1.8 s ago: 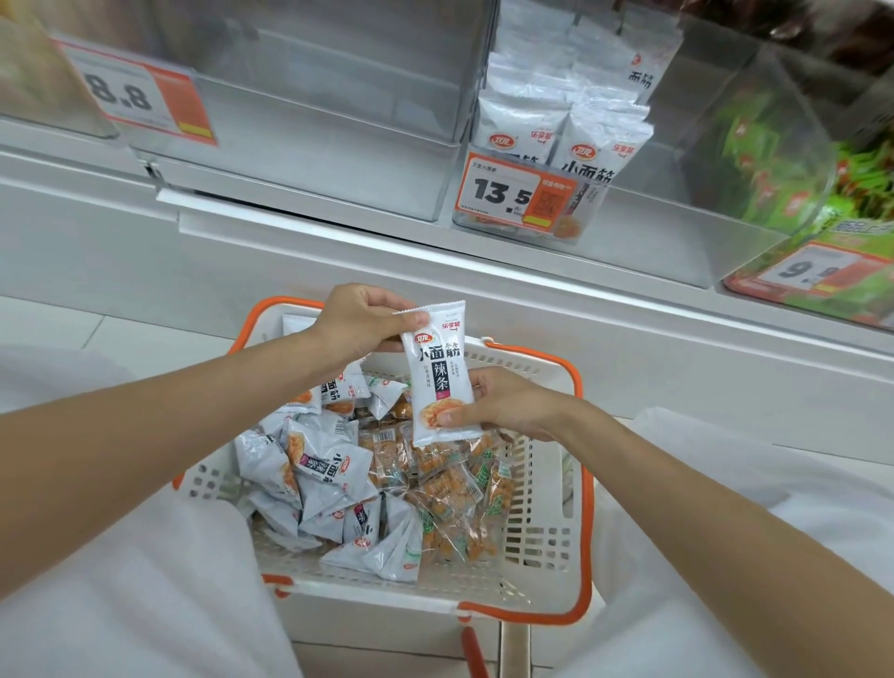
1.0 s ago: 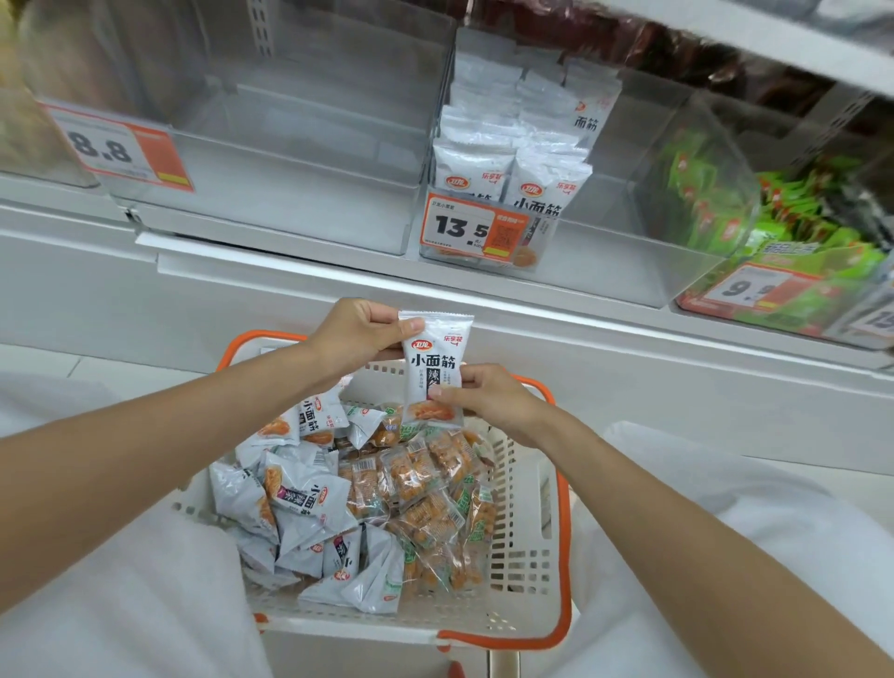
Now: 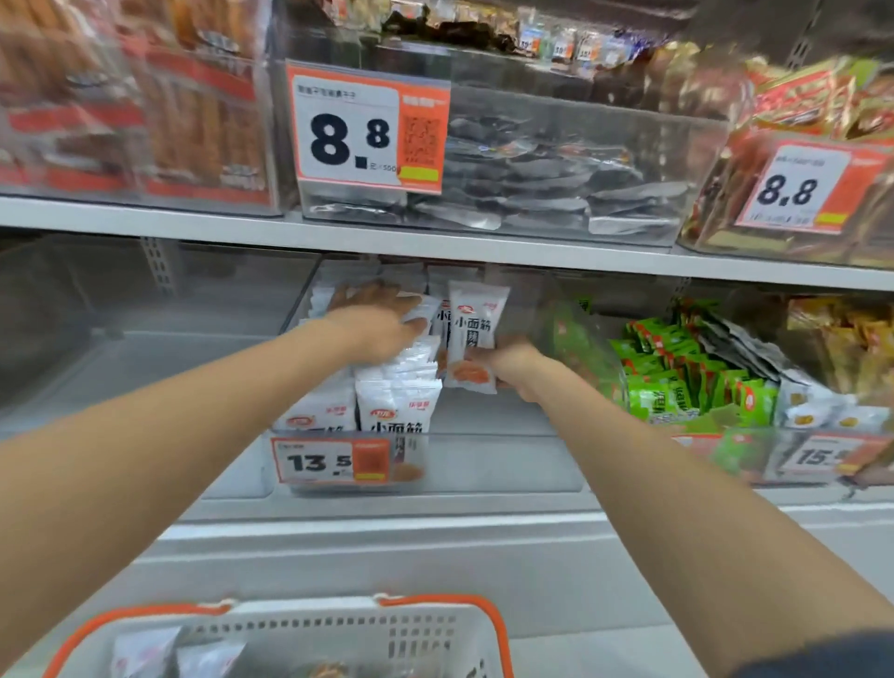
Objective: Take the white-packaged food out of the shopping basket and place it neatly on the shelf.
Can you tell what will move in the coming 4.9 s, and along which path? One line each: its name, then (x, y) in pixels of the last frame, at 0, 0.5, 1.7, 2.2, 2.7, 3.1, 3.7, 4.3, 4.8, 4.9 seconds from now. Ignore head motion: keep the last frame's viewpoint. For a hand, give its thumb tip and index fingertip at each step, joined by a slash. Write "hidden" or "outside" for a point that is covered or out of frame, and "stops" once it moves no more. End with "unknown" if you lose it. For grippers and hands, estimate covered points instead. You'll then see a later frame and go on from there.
white snack packet: (474, 335) (454, 337) (449, 330) stops
white snack packet: (144, 653) (144, 653) (144, 653) (135, 667) outside outside outside (329, 663) (369, 583) (415, 520)
left hand: (423, 317)/(418, 293) (423, 320)/(418, 292) (243, 659)/(233, 659) outside (256, 644)/(226, 674) outside/(236, 593) outside (318, 665)/outside (355, 570)/(351, 623) (381, 513)/(391, 533)
right hand: (460, 354)/(464, 359) (447, 372)/(446, 365) (316, 675)/(313, 662) outside outside/(324, 677) outside outside (368, 641)/(363, 614) (369, 641)/(366, 606) (419, 566)/(413, 538)

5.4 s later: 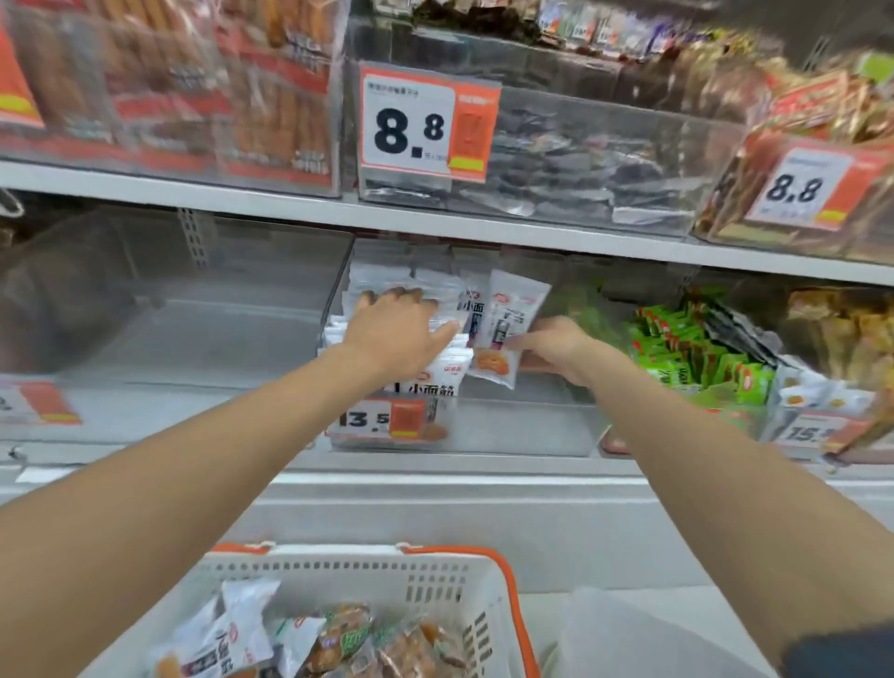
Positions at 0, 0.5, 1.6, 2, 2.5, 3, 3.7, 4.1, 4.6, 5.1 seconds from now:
white snack packet: (504, 328) (476, 326) (472, 321) (472, 321) (472, 321) (472, 321) (472, 321) (472, 321) hidden hidden
white snack packet: hidden hidden hidden hidden (276, 610) (317, 588) (376, 518) (533, 342) (477, 337) (478, 339)
left hand: (455, 322)/(433, 307) (447, 321)/(436, 300) (227, 618)/(225, 603) (215, 671)/(227, 596) (266, 579)/(234, 591) (301, 543)/(306, 549) (339, 486)/(343, 485) (417, 336)/(439, 328) (437, 314)/(437, 304) (432, 313)/(435, 308)
right hand: (506, 352)/(510, 343) (470, 355)/(474, 349) (339, 632)/(333, 621) outside (265, 661)/(296, 613) (287, 644)/(295, 622) (389, 561)/(386, 544) (529, 370)/(526, 375) (477, 359)/(483, 363) (459, 367)/(472, 359)

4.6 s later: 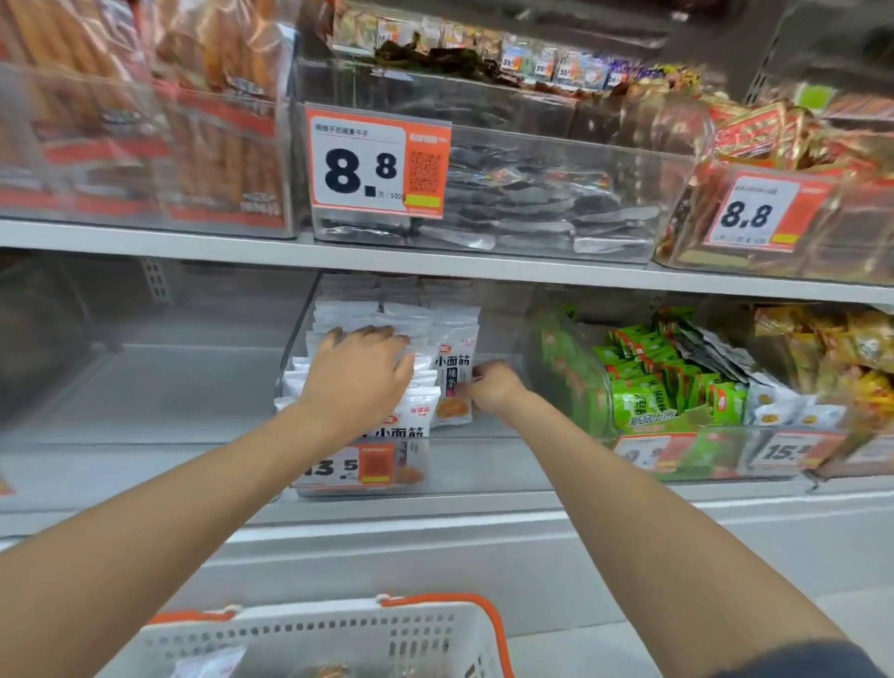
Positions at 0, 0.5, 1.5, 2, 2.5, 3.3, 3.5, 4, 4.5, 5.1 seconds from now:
white snack packet: outside outside outside outside outside outside outside (341, 617) (454, 429) (453, 381)
left hand: (404, 350)/(405, 339) (400, 349)/(403, 343) (227, 669)/(226, 664) outside outside outside outside (348, 573)/(355, 597) (437, 404)/(444, 408) (421, 328)/(435, 326)
right hand: (452, 392)/(458, 396) (433, 401)/(447, 391) (328, 676)/(322, 667) outside outside (339, 633)/(330, 627) (351, 607)/(346, 602) (361, 614)/(357, 603) (461, 468)/(460, 450) (451, 417)/(458, 411)

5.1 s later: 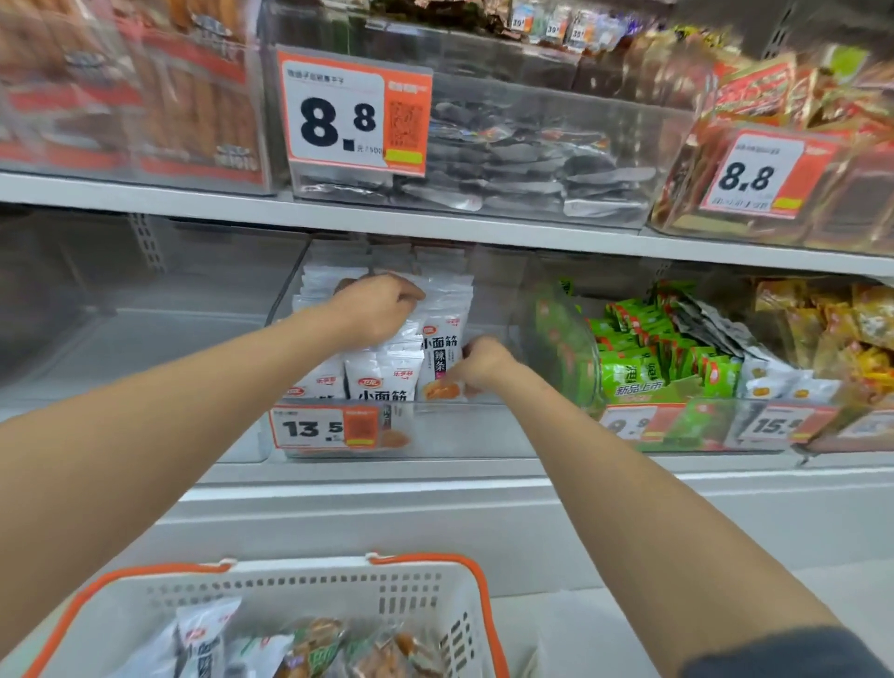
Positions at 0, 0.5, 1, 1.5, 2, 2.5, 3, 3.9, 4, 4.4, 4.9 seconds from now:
white snack packet: outside outside outside outside outside outside (240, 596) (259, 572) (261, 575) (299, 572) (347, 533)
left hand: (410, 295)/(425, 293) (413, 302)/(421, 293) (407, 295)/(411, 294) (265, 586)/(263, 581) outside outside/(185, 675) (224, 541)/(200, 587) (241, 531)/(253, 532) (249, 534)/(260, 532) (283, 551)/(293, 543) (340, 514)/(344, 506)
right hand: (440, 385)/(448, 379) (434, 378)/(436, 373) (473, 345)/(474, 333) (335, 602)/(321, 592) outside outside (267, 642)/(272, 633) (266, 649)/(268, 624) (259, 657)/(260, 630) (302, 588)/(296, 599) (360, 545)/(349, 544)

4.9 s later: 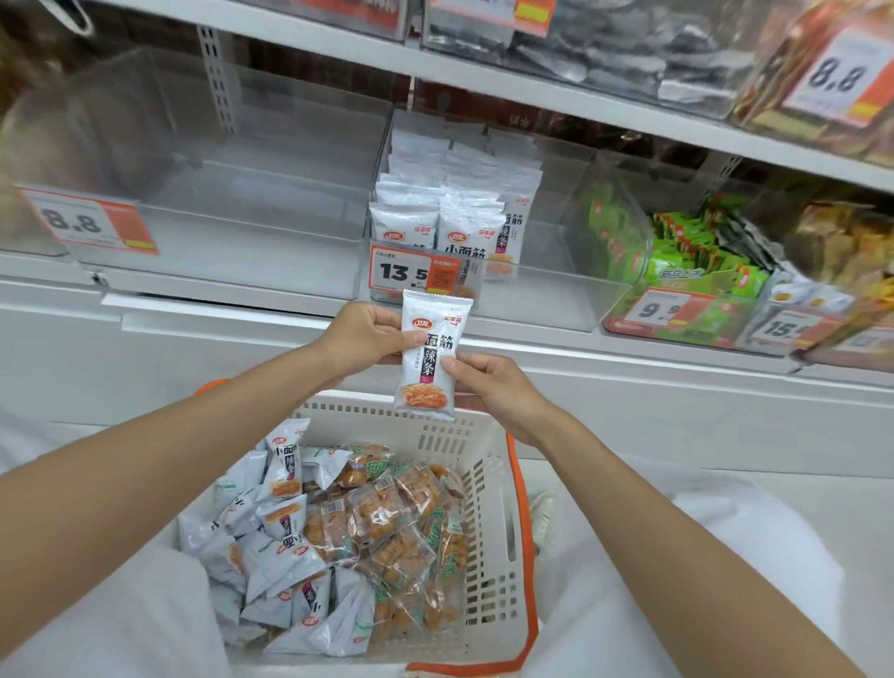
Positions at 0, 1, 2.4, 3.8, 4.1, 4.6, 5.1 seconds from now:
white snack packet: (430, 354) (559, 190) (503, 238) stops
white snack packet: (284, 459) (284, 459) (284, 459) (281, 454) (287, 463) (356, 410) (373, 377)
left hand: (426, 340)/(427, 336) (561, 169)/(542, 160) (497, 180)/(494, 189) (294, 482)/(273, 476) (281, 458)/(274, 423) (341, 394)/(334, 396) (353, 329)/(361, 345)
right hand: (441, 362)/(428, 365) (554, 228)/(554, 209) (500, 273)/(493, 262) (395, 512)/(388, 515) (397, 522)/(399, 533) (326, 456)/(340, 423) (336, 394)/(353, 406)

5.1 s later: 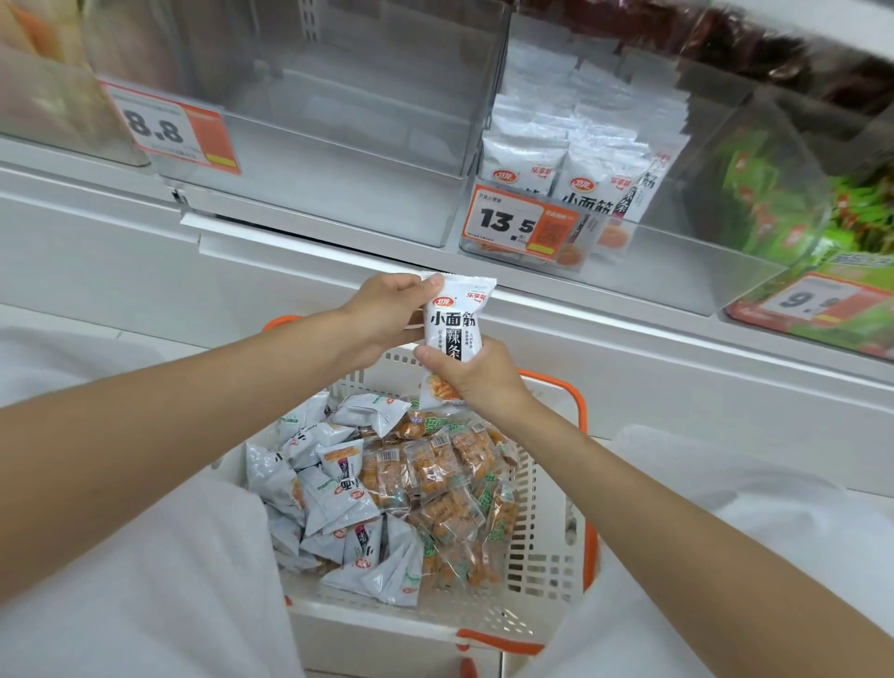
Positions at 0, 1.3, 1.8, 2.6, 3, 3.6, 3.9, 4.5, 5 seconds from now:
white snack packet: (453, 335) (686, 164) (633, 202) (645, 204) stops
white snack packet: (372, 412) (372, 412) (372, 412) (372, 412) (372, 412) (393, 426) (398, 420) (467, 335) (472, 340)
left hand: (441, 281)/(445, 299) (716, 81)/(665, 118) (634, 128)/(623, 147) (492, 298)/(484, 305) (358, 419)/(362, 401) (358, 429)/(399, 406) (373, 410)/(391, 398) (451, 313)/(473, 311) (471, 284)/(474, 300)
right hand: (416, 351)/(431, 365) (663, 191)/(670, 183) (615, 227)/(639, 218) (515, 325)/(510, 308) (448, 446)/(455, 448) (461, 460)/(477, 465) (463, 455)/(471, 455) (451, 383)/(448, 359) (446, 386)/(453, 378)

